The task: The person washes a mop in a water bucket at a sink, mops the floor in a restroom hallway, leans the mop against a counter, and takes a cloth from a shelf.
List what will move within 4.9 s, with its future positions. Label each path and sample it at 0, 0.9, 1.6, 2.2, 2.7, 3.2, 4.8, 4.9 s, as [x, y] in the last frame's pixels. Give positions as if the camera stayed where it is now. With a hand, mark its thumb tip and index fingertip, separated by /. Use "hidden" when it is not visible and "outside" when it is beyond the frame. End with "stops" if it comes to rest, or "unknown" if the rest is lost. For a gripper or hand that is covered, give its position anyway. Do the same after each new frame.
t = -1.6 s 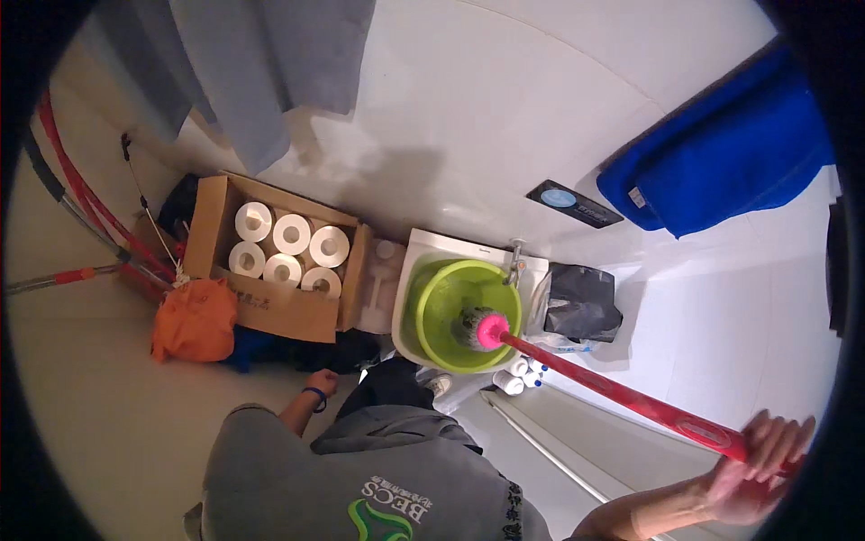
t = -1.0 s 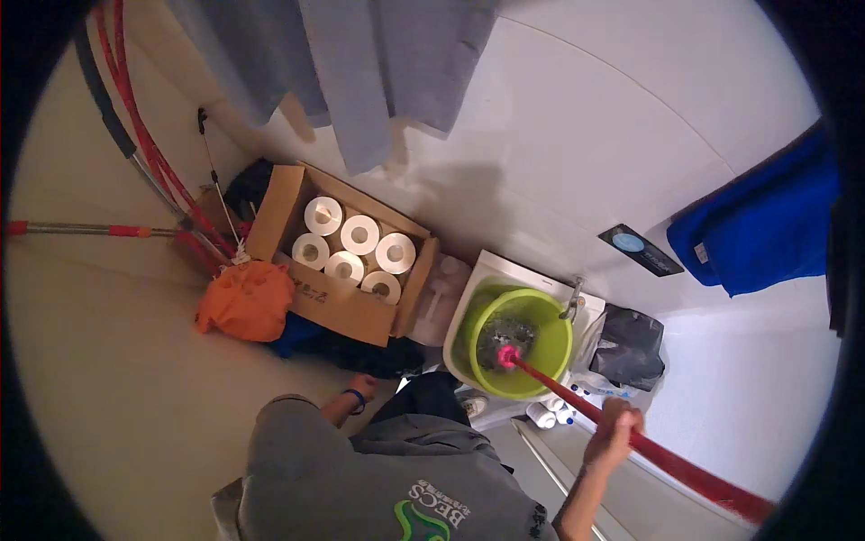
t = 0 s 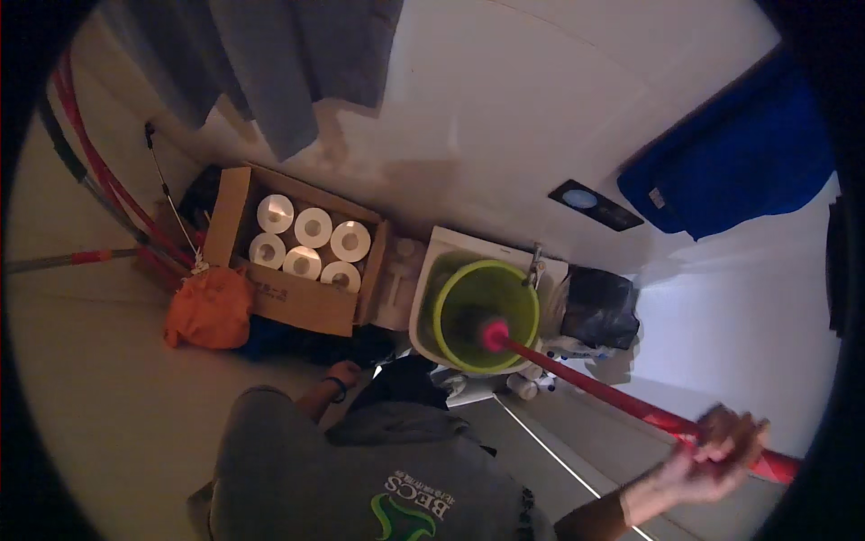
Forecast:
red-handled string mop: [595, 388] [603, 381] [575, 378] [580, 368] [608, 382] [570, 402] [617, 424] [616, 429]
right hand: [752, 440]/[741, 441] [672, 396]/[664, 409] [612, 379]/[603, 386] [624, 367]/[620, 378] [710, 405]/[692, 420] [533, 363]/[534, 377] unknown

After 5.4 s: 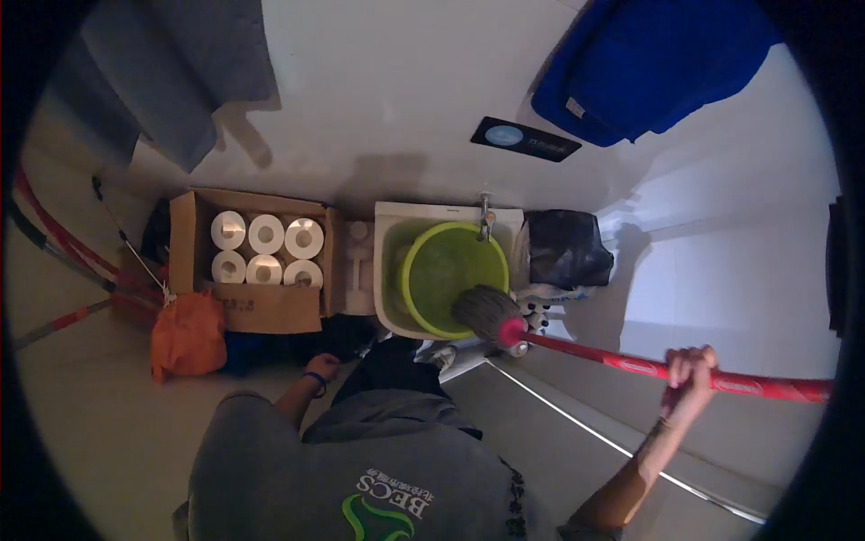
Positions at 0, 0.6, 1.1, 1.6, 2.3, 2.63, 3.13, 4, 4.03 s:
red-handled string mop: [615, 360] [614, 360] [615, 363] [615, 365] [613, 372] [602, 364] [609, 383] stops
right hand: [695, 348]/[697, 371] [678, 349]/[682, 373] [683, 355]/[685, 374] [685, 361]/[685, 380] [688, 377]/[685, 393] [718, 389]/[714, 413] [757, 409]/[749, 429] [663, 383]/[665, 402] [663, 384]/[665, 402]

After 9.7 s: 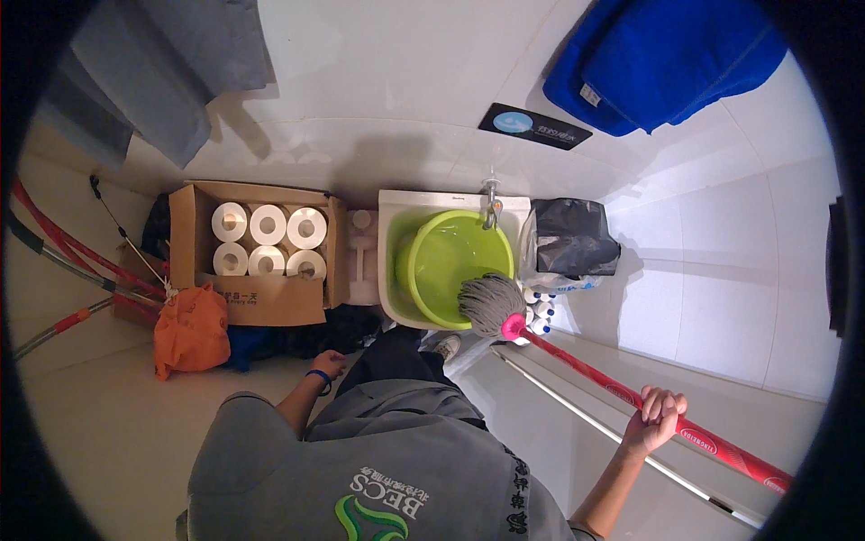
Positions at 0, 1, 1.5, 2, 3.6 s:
red-handled string mop: [614, 385] [618, 380] [621, 404] [623, 427] [493, 468]
left hand: [344, 365]/[343, 359] [344, 361]/[344, 355] [343, 359]/[343, 356] [341, 360]/[341, 355] [466, 429]/[486, 434]
right hand: [673, 396]/[669, 417] [766, 455]/[752, 478] unknown

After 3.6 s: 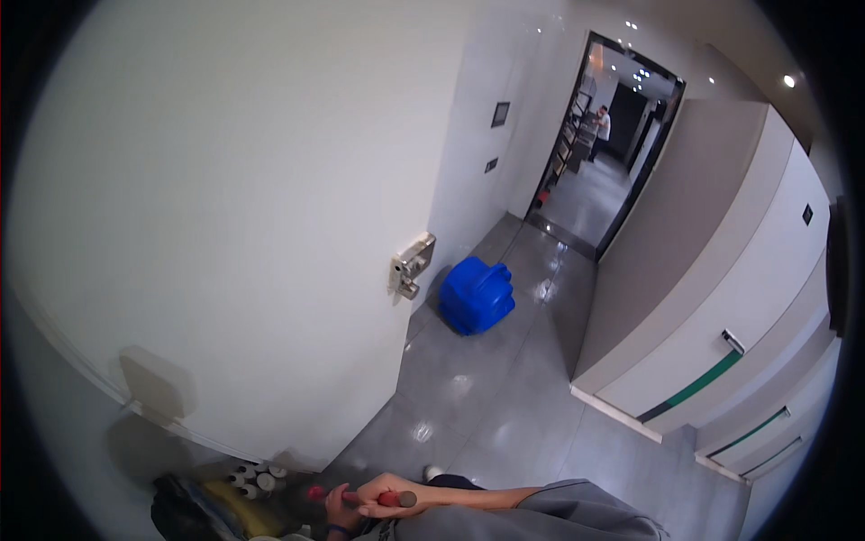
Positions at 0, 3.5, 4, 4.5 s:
red-handled string mop: [349, 498] [593, 181] [601, 170] [584, 191]
right hand: [362, 512]/[387, 504] [595, 179]/[595, 183] [603, 169]/[602, 171] [595, 160]/[596, 162]

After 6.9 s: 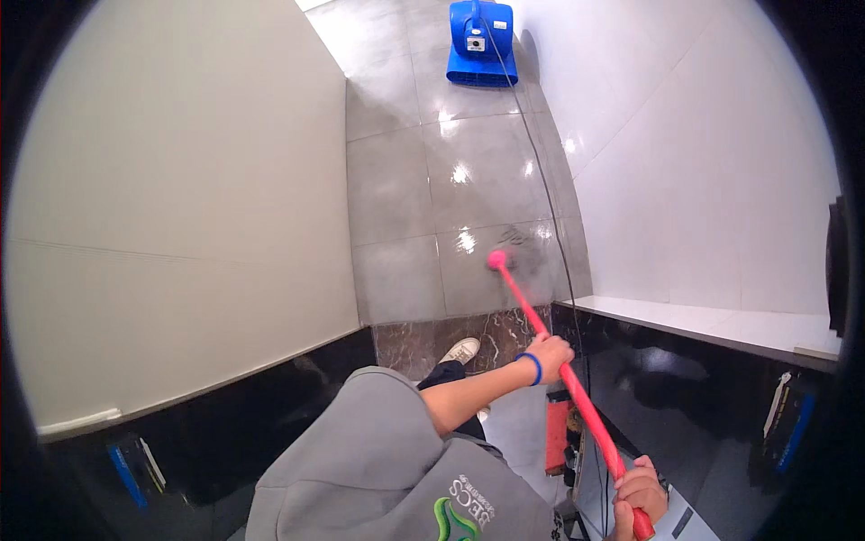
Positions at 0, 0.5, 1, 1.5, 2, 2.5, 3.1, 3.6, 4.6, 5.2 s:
red-handled string mop: [557, 357] [466, 437] [571, 498] [491, 521] [417, 536] outside [308, 533] [256, 526] [302, 531] outside
left hand: [562, 372]/[560, 365] [473, 421]/[465, 419] [583, 465]/[579, 463] [516, 494]/[513, 490] [452, 518]/[450, 514] outside/[504, 540] [350, 513]/[349, 509] [277, 508]/[275, 507] [328, 516]/[326, 513] outside
right hand: [622, 500]/[625, 509] [549, 525]/[552, 528] outside outside outside outside outside outside outside outside

